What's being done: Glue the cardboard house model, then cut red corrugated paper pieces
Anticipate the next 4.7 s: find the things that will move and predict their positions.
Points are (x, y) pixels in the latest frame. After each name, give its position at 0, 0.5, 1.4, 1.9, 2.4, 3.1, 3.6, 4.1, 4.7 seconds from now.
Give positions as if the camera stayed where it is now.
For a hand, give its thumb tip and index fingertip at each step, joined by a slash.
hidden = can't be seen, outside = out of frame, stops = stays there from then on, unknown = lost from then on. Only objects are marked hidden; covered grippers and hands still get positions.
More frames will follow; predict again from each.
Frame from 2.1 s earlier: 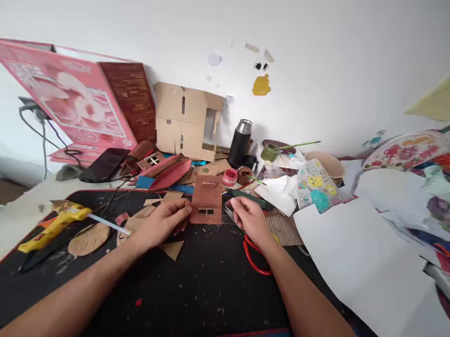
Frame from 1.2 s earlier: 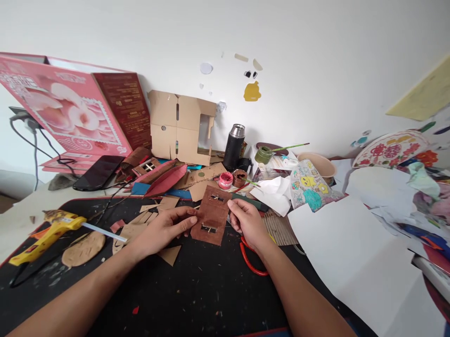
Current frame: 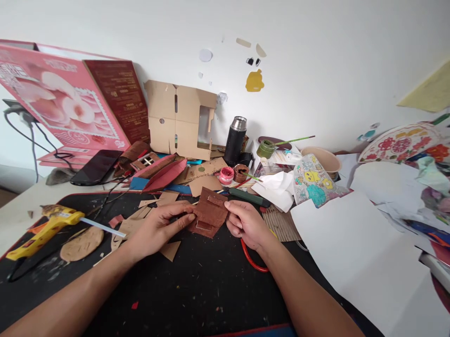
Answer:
brown cardboard wall panel with windows: (209, 213) (209, 211) (202, 220) (198, 213) (179, 190) (153, 197) (170, 213) (181, 216) (180, 217)
left hand: (198, 215)/(201, 218) (196, 213)/(198, 216) (190, 211)/(190, 216) (191, 204)/(184, 209) (163, 184)/(162, 192) (130, 191)/(135, 200) (158, 207)/(159, 215) (172, 213)/(171, 216) (55, 223)/(29, 233)
right hand: (223, 202)/(234, 214) (223, 202)/(233, 214) (221, 201)/(229, 218) (220, 202)/(226, 219) (208, 213)/(211, 224) (156, 225)/(165, 237) (208, 203)/(209, 211) (215, 212)/(213, 220) (211, 216)/(211, 223)

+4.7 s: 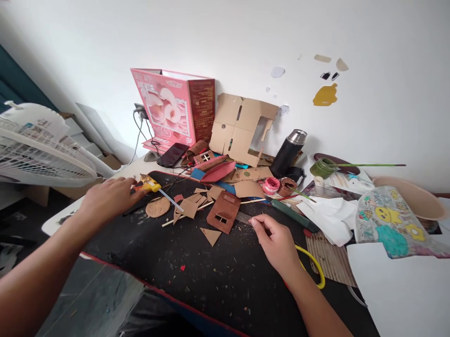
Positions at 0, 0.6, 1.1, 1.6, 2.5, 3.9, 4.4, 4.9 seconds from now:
brown cardboard wall panel with windows: (224, 212) (224, 212) (224, 212) (224, 212) (224, 212) (227, 179) (226, 183) (222, 180)
yellow hot glue gun: (148, 185) (120, 161) (187, 191) (265, 226) (254, 233) (247, 235) (246, 231) (260, 208)
left hand: (148, 186)/(134, 189) (116, 168)/(111, 165) unknown
right hand: (252, 219)/(249, 226) (250, 221)/(248, 227) (242, 229)/(239, 228) (257, 233)/(239, 224) (237, 237)/(224, 239) (227, 238)/(220, 236) (226, 232)/(218, 235) (249, 203)/(235, 215)

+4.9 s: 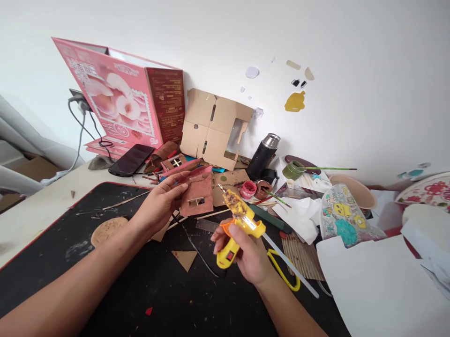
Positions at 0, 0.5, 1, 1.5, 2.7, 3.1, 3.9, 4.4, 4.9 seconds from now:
brown cardboard wall panel with windows: (197, 192) (195, 192) (197, 197) (195, 199) (197, 207) stops
yellow hot glue gun: (240, 223) (236, 232) (236, 219) (236, 213) stops
left hand: (192, 184)/(192, 173) (190, 183)/(188, 172) (195, 186)/(193, 179) (193, 185)/(194, 180) (199, 190)/(201, 183) stops
right hand: (229, 223)/(214, 234) (224, 235)/(209, 237) (225, 221)/(215, 231) (221, 209)/(215, 227) (217, 209)/(217, 226) (217, 207)/(218, 225) (217, 210)/(217, 228) stops

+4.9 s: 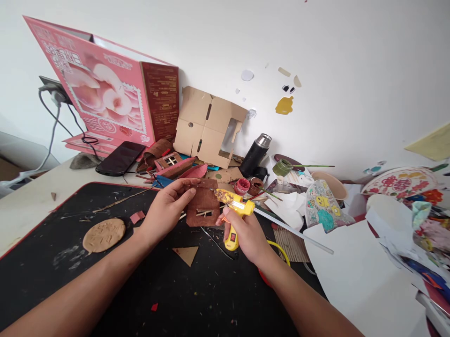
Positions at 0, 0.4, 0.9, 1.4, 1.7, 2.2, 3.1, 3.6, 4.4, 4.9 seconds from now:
brown cardboard wall panel with windows: (202, 204) (202, 204) (203, 205) (203, 205) (202, 205) (203, 206) (185, 183) (191, 189) (197, 201) (203, 227)
yellow hot glue gun: (236, 206) (235, 206) (234, 209) (235, 207) (236, 207) (237, 209) (225, 225) (223, 224) (215, 227) (209, 241)
left hand: (201, 187)/(201, 182) (202, 187)/(202, 184) (202, 188)/(202, 183) (202, 187)/(203, 184) (202, 187)/(202, 184) (204, 190)/(203, 186) (174, 170)/(174, 164) (182, 174)/(182, 169) (196, 184)/(196, 181) (211, 205)/(211, 205)
right hand: (221, 207)/(218, 221) (220, 208)/(219, 221) (217, 208)/(217, 223) (220, 207)/(219, 222) (221, 207)/(220, 222) (222, 207)/(220, 223) (213, 218)/(204, 234) (217, 214)/(201, 232) (211, 233)/(213, 246) (226, 205)/(223, 211)

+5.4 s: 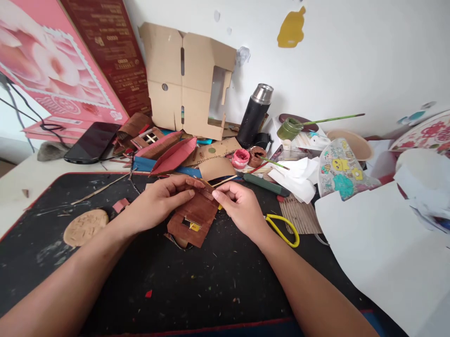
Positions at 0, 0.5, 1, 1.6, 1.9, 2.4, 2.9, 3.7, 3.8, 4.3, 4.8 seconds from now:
right hand: (213, 191)/(214, 197) (212, 194)/(213, 199) (212, 195)/(213, 200) (212, 195)/(213, 200) (211, 197)/(213, 201) (211, 197)/(213, 201) (212, 197)/(214, 202) (212, 198)/(215, 203) stops

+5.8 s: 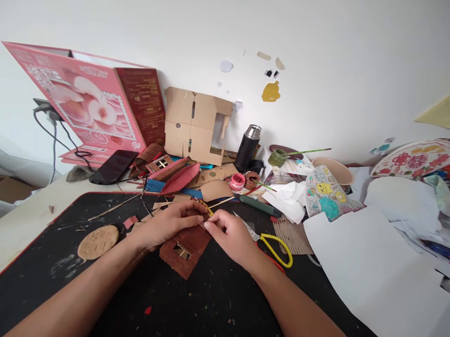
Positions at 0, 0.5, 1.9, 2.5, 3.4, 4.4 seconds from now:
brown cardboard wall panel with windows: (186, 246) (186, 247) (188, 240) (192, 225) (202, 229) (201, 214)
left hand: (209, 218)/(209, 216) (209, 219)/(209, 216) (204, 212)/(204, 208) (201, 200)/(197, 197) (209, 211)/(207, 205) unknown
right hand: (205, 224)/(208, 228) (205, 224)/(207, 229) (209, 221)/(205, 222) (214, 214)/(212, 219) (209, 214)/(211, 226) (211, 213)/(215, 229)

